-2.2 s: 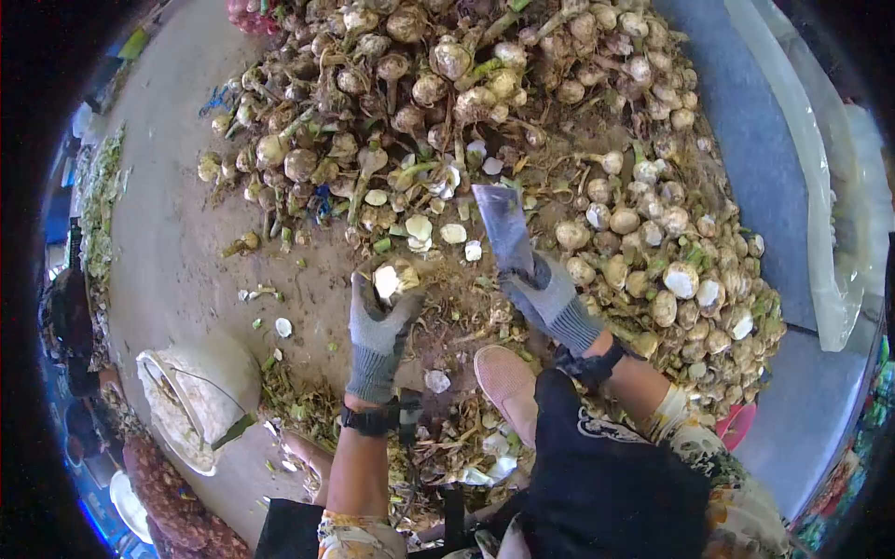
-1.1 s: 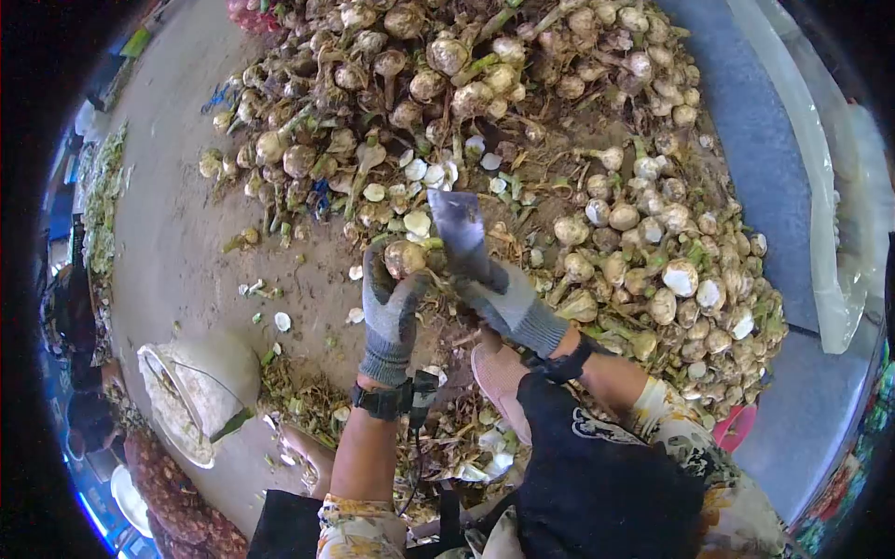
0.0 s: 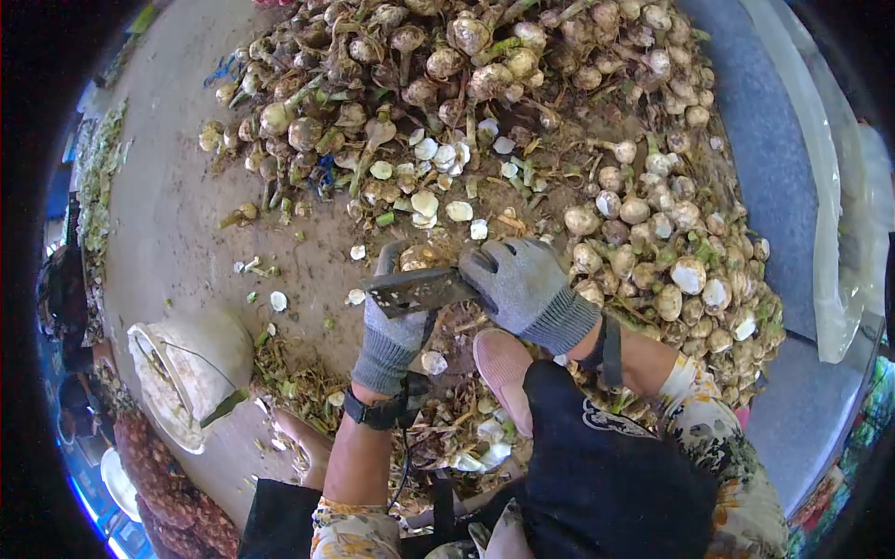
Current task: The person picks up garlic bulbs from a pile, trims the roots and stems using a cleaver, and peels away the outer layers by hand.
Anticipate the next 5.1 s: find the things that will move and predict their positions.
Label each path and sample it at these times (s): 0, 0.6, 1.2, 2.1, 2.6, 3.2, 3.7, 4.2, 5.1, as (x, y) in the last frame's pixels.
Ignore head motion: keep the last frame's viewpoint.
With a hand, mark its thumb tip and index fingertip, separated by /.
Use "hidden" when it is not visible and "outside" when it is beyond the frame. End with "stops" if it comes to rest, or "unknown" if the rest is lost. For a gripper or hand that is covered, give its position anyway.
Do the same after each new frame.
steel cleaver: (417, 291) (478, 237) (529, 249) (521, 216) (552, 226) (439, 234) (390, 315) (484, 265) (496, 258)
garlic bulb: (421, 260) (447, 244) hidden hidden hidden hidden hidden hidden hidden
garlic bulb: (380, 130) (380, 130) (384, 141) (427, 269) hidden hidden hidden hidden hidden
garlic bulb: hidden hidden hidden hidden hidden (368, 251) (386, 287) (414, 314) hidden
garlic bulb: (305, 133) (305, 133) (305, 133) (305, 133) (305, 133) (305, 133) (305, 133) (305, 133) (352, 215)
left hand: (445, 288)/(413, 246) (490, 265)/(464, 224) (380, 160)/(370, 126) (444, 289)/(414, 247) (404, 172)/(367, 148) (366, 281)/(361, 253) (386, 318)/(377, 278) (412, 334)/(425, 294) (364, 225)/(336, 210)
right hand: (483, 286)/(469, 256) (494, 275)/(492, 263) (530, 280)/(534, 275) (532, 250)/(538, 223) (541, 273)/(540, 267) (465, 273)/(467, 246) (450, 325)/(434, 285) (505, 281)/(505, 256) (507, 295)/(509, 274)

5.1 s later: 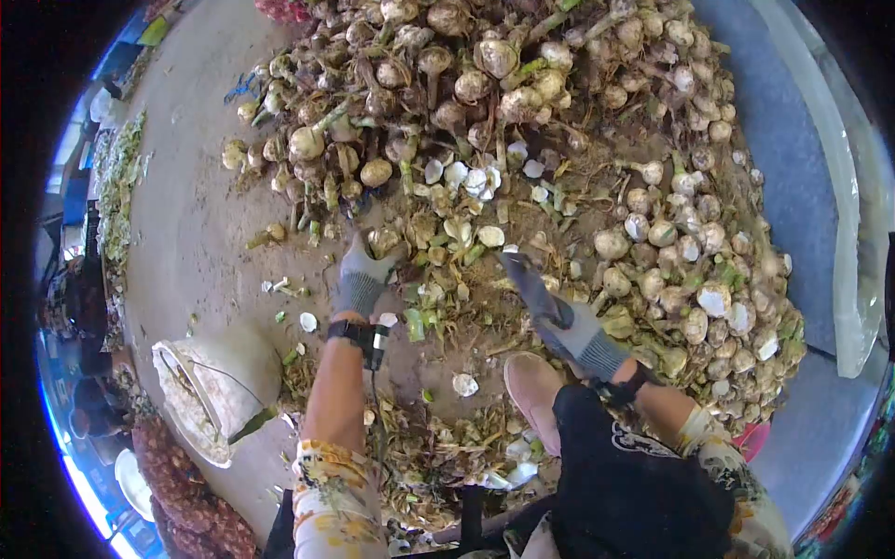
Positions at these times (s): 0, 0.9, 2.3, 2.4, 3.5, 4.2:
steel cleaver: (529, 285) (543, 256) (457, 315) (459, 313) (561, 283) (459, 310)
garlic bulb: (385, 242) (439, 309) hidden hidden hidden hidden
garlic bulb: (401, 147) (401, 147) (457, 289) (458, 292) hidden hidden
garlic bulb: (375, 172) (375, 172) (375, 172) (375, 172) (411, 181) (462, 285)
left hand: (396, 251)/(367, 234) (456, 330)/(418, 283) (480, 326)/(446, 277) (481, 332)/(453, 285) (406, 200)/(400, 164) (482, 318)/(455, 277)
right hand: (539, 322)/(541, 301) (553, 293)/(559, 272) (514, 329)/(503, 289) (517, 321)/(510, 284) (562, 319)/(567, 310) (509, 328)/(506, 288)

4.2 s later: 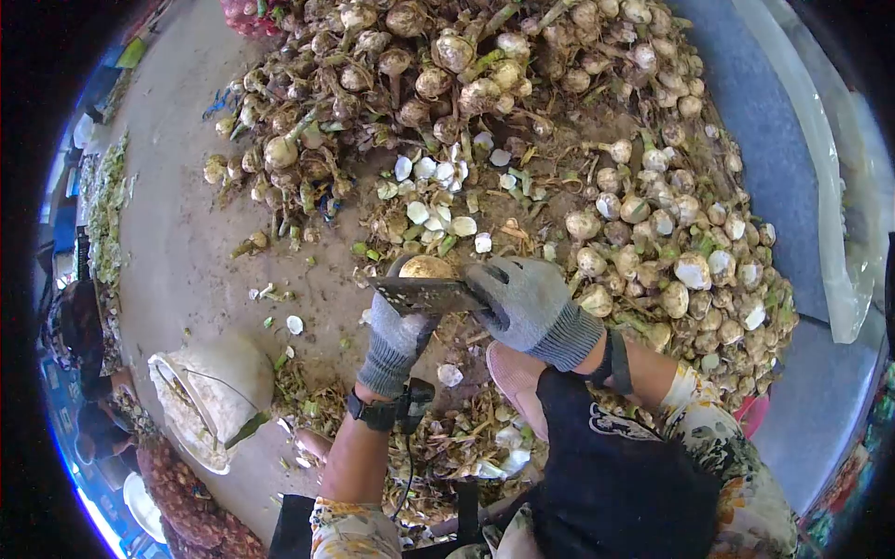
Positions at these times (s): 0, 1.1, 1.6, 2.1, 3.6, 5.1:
steel cleaver: (425, 295) hidden (519, 243) (499, 203) (549, 235) (535, 200)
garlic bulb: (425, 270) (675, 308) hidden hidden hidden hidden
garlic bulb: hidden hidden (357, 198) (310, 264) hidden hidden
garlic bulb: hidden hidden hidden hidden (439, 192) (403, 271)
left hand: (448, 300)/(422, 265) (536, 271)/(529, 189) (370, 203)/(364, 185) (314, 283)/(315, 271) (440, 218)/(434, 199) (438, 284)/(391, 247)
right hand: (476, 309)/(469, 269) (517, 290)/(520, 282) (521, 282)/(524, 263) (506, 247)/(508, 217) (545, 281)/(545, 281) (545, 247)/(544, 230)

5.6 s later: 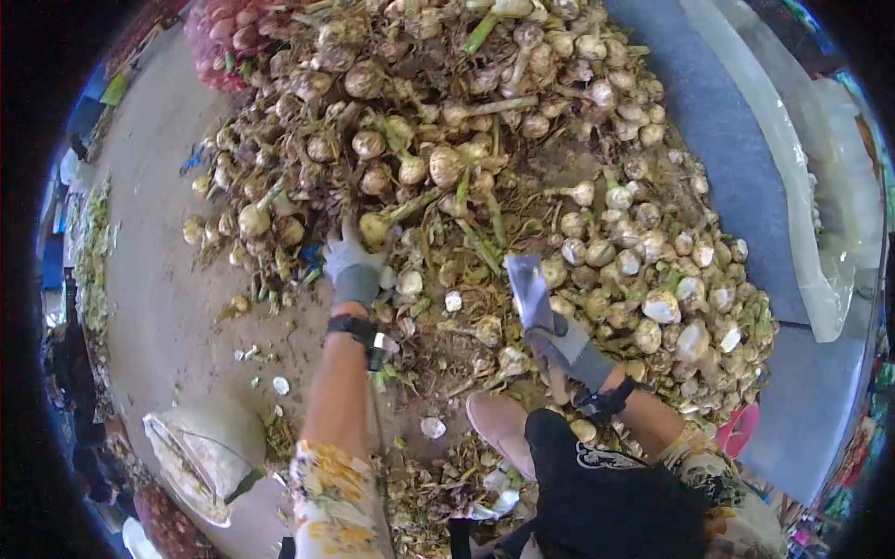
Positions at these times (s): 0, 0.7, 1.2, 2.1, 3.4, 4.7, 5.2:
steel cleaver: (530, 293) (509, 242) (501, 284) hidden (527, 254) (502, 286) (510, 299)
garlic bulb: (373, 228) (349, 328) (338, 396) (423, 392) hidden hidden hidden
garlic bulb: (446, 165) (446, 165) (446, 165) (446, 165) (444, 289) (437, 351) (701, 330)
left hand: (395, 245)/(353, 216) (424, 286)/(452, 254) (353, 404)/(328, 382) (443, 403)/(410, 349) (470, 311)/(432, 267) (455, 377)/(423, 331) (572, 279)/(530, 211)
right hand: (528, 333)/(527, 327) (492, 285)/(489, 284) (490, 332)/(490, 324) (502, 312)/(505, 300) (493, 299)/(485, 289) (518, 316)/(524, 298) (538, 347)/(533, 343)

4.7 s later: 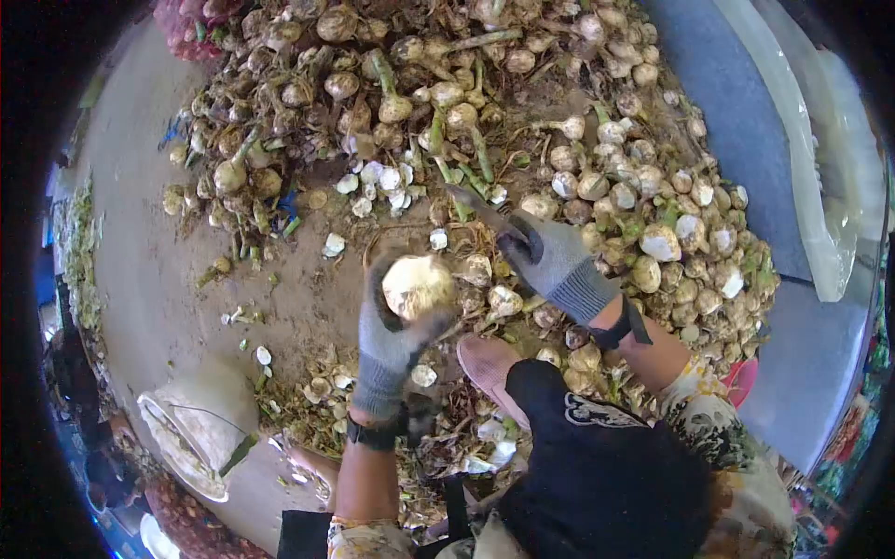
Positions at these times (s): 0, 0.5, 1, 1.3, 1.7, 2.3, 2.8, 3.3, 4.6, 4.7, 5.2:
steel cleaver: (487, 215) (496, 230) (504, 243) (394, 274) (451, 245) (495, 229) (532, 215) (433, 259) (417, 276) (416, 286) (505, 208)
garlic bulb: (417, 286) (707, 261) hidden hidden hidden hidden hidden hidden hidden hidden hidden
garlic bulb: hidden hidden (388, 195) (391, 250) (416, 292) (662, 246) hidden hidden hidden hidden hidden
garlic bulb: (394, 108) (394, 108) (394, 108) (394, 108) (394, 108) (394, 108) (423, 138) (423, 230) hidden hidden hidden
garlic bulb: (343, 85) (343, 85) (343, 85) (343, 85) (343, 85) (343, 85) (343, 85) (343, 85) (420, 242) (421, 250) (449, 227)
left hand: (436, 312)/(401, 264) (562, 200)/(512, 128) (396, 209)/(378, 174) (410, 281)/(373, 237) (435, 298)/(409, 274) (558, 205)/(551, 131) (435, 156)/(414, 116) (449, 266)/(428, 218) (450, 283)/(411, 219) (447, 291)/(408, 233) (484, 250)/(442, 204)
right hand: (505, 247)/(511, 227) (529, 283)/(524, 279) (513, 279)/(517, 272) (450, 279)/(437, 247) (479, 270)/(472, 241) (520, 291)/(518, 290) (535, 255)/(536, 247) (488, 254)/(489, 224) (473, 286)/(467, 247) (475, 292)/(467, 254) (507, 267)/(507, 257)

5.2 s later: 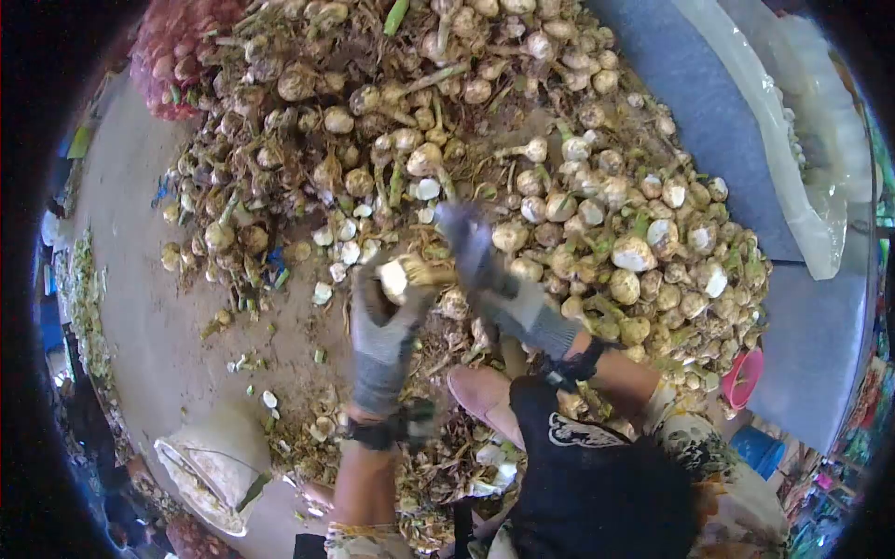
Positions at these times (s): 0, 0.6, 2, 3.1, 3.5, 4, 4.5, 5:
steel cleaver: (468, 245) (520, 259) (438, 334) (505, 266) (396, 302) (493, 224) (521, 245) (476, 253)
garlic bulb: (425, 159) (422, 165) (410, 329) hidden hidden hidden hidden hidden
garlic bulb: (407, 140) (407, 140) (407, 140) (399, 180) (386, 271) (398, 283) (694, 261) hidden
garlic bulb: hidden hidden hidden hidden (378, 162) (378, 162) (376, 193) (376, 218)
left hand: (440, 294)/(401, 255) (430, 184)/(399, 150) (442, 365)/(413, 318) (399, 202)/(377, 162) (420, 306)/(379, 253) (424, 308)/(381, 262) (434, 172)/(401, 142) (381, 235)/(358, 204)
right hand: (476, 302)/(477, 291) (525, 301)/(525, 304) (475, 326)/(467, 296) (512, 297)/(513, 287) (449, 302)/(435, 265) (496, 268)/(506, 245) (517, 288)/(517, 292) (484, 289)/(491, 269)

